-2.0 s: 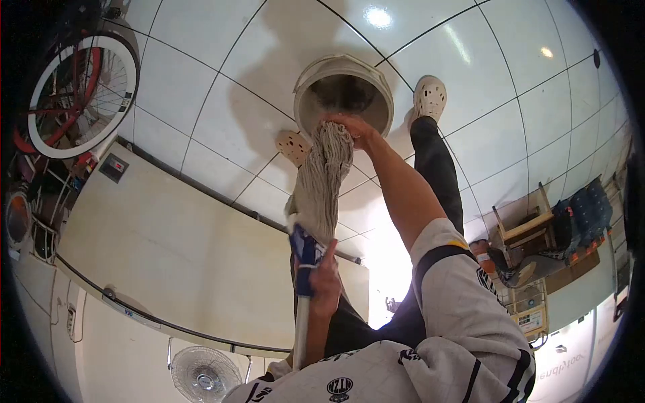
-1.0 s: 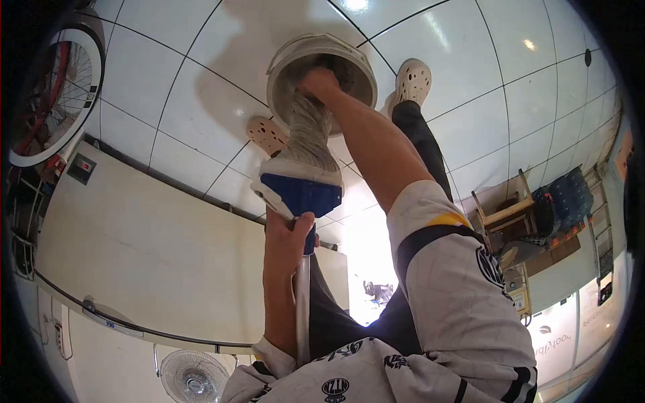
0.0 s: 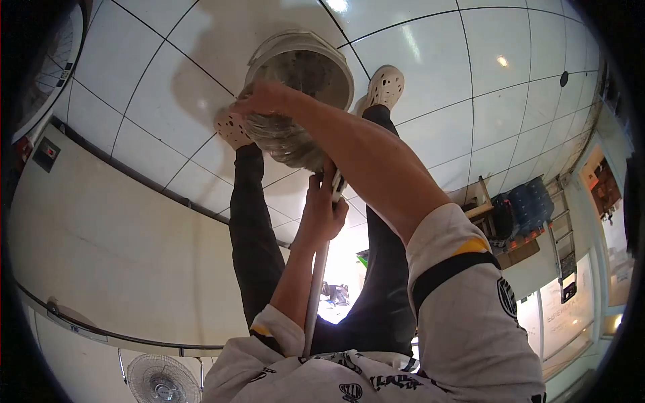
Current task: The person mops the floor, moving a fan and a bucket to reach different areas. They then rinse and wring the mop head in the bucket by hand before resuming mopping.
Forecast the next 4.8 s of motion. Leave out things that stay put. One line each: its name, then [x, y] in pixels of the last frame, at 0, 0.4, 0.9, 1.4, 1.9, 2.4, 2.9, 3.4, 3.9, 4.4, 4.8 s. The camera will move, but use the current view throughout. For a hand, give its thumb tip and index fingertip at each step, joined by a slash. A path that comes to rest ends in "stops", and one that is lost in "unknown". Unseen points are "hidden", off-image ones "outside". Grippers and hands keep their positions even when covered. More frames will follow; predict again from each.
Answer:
string mop with metal handle and blue clamp: [333, 181] [341, 142] [319, 180] [289, 171] [336, 136] [320, 246] [575, 122] hidden hidden hidden hidden
left hand: [342, 198]/[330, 162] [357, 167]/[339, 135] [323, 200]/[302, 154] [346, 208]/[336, 172] [342, 157]/[318, 115] [347, 183]/[313, 135] outside/[356, 362] unknown
right hand: [233, 116]/[241, 107] [249, 116]/[254, 114] [242, 104]/[253, 96] [227, 139]/[237, 133] [237, 137]/[240, 138] [252, 93]/[253, 92] [584, 123]/[573, 108] unknown

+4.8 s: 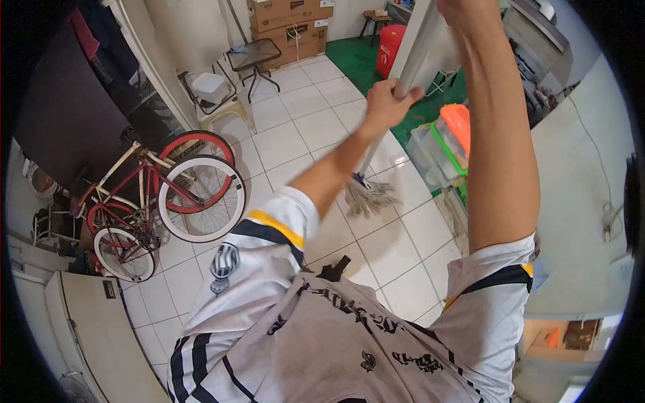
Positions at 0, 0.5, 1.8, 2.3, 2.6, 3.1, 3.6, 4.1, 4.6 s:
string mop with metal handle and blue clamp: [381, 133] [440, 58] [404, 86] [421, 148] [413, 166] [352, 63] [369, 106] [376, 133] [361, 123]
left hand: [419, 92]/[403, 102] [438, 83]/[427, 79] [393, 100]/[394, 98] [469, 161]/[467, 163] [457, 179]/[455, 180] [343, 96]/[341, 92] [392, 138]/[392, 139] [414, 160]/[411, 160] [400, 151]/[397, 151]

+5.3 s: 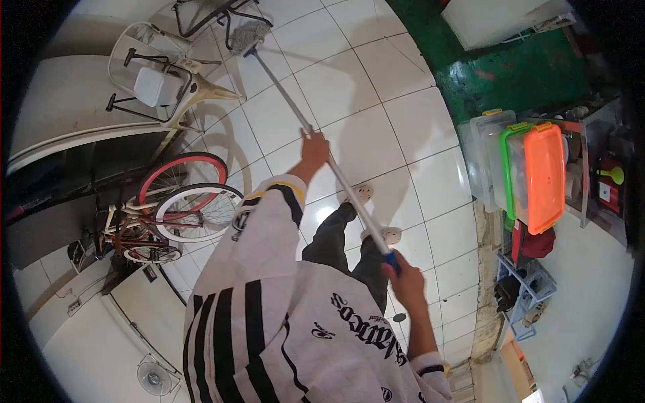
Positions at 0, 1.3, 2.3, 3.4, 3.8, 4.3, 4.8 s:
string mop with metal handle and blue clamp: [312, 136] [425, 278] [265, 247] [367, 402] outside outside outside
left hand: [327, 149]/[324, 143] [457, 331]/[454, 328] [307, 264]/[307, 262] [371, 384]/[369, 377] outside outside outside
right hand: [388, 267]/[398, 255] outside [350, 382]/[362, 388] outside outside outside outside

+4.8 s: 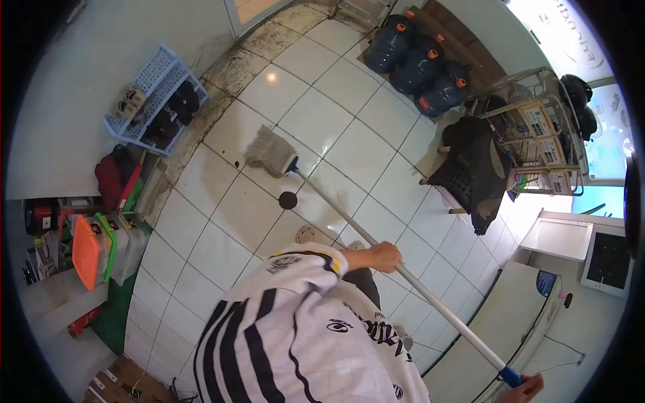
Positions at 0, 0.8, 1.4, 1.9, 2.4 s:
string mop with metal handle and blue clamp: [373, 242] [361, 132] [374, 195] [378, 106] hidden
left hand: [396, 268]/[390, 265] [313, 271]/[305, 269] [337, 352]/[338, 352] [341, 343]/[341, 345] unknown
right hand: [540, 374]/[538, 374] [415, 188]/[418, 192] [433, 306]/[435, 309] [405, 154]/[406, 162] unknown

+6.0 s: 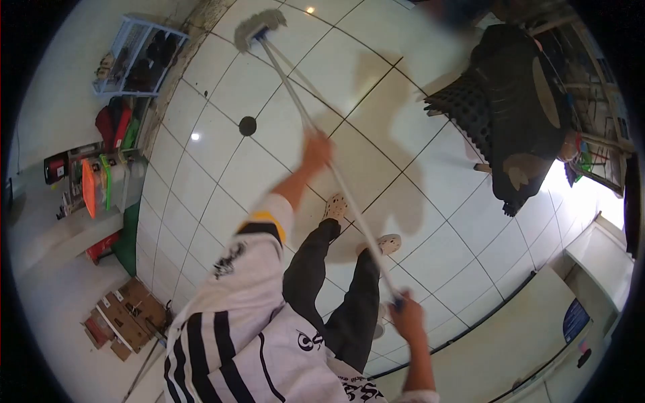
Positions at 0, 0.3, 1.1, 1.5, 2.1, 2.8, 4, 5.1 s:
string mop with metal handle and blue clamp: [322, 151] [305, 144] [338, 197] [240, 194] [258, 244] [283, 301] [168, 282] [161, 318]
left hand: [328, 158]/[324, 149] [325, 151]/[321, 145] [372, 235]/[374, 232] [285, 194]/[282, 191] unknown
right hand: [393, 312]/[403, 304] [405, 318]/[415, 296] [521, 386]/[515, 390] [482, 346]/[458, 341] unknown

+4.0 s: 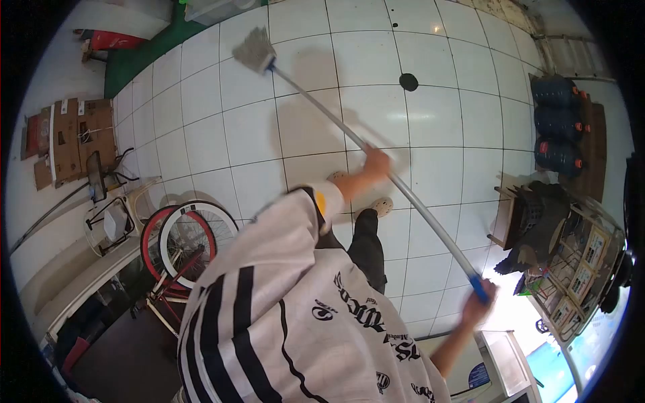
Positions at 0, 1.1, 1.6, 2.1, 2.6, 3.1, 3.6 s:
string mop with metal handle and blue clamp: [363, 146] [279, 174] [473, 219] [270, 142] [419, 201] [343, 190] [349, 194]
left hand: [382, 169]/[379, 166] [312, 192]/[305, 185] [502, 270]/[499, 262] [292, 140]/[290, 134] [473, 229]/[470, 227] [372, 193]/[369, 193] [413, 198]/[410, 199]
right hand: [496, 294]/[491, 290] [492, 271]/[487, 269] unknown

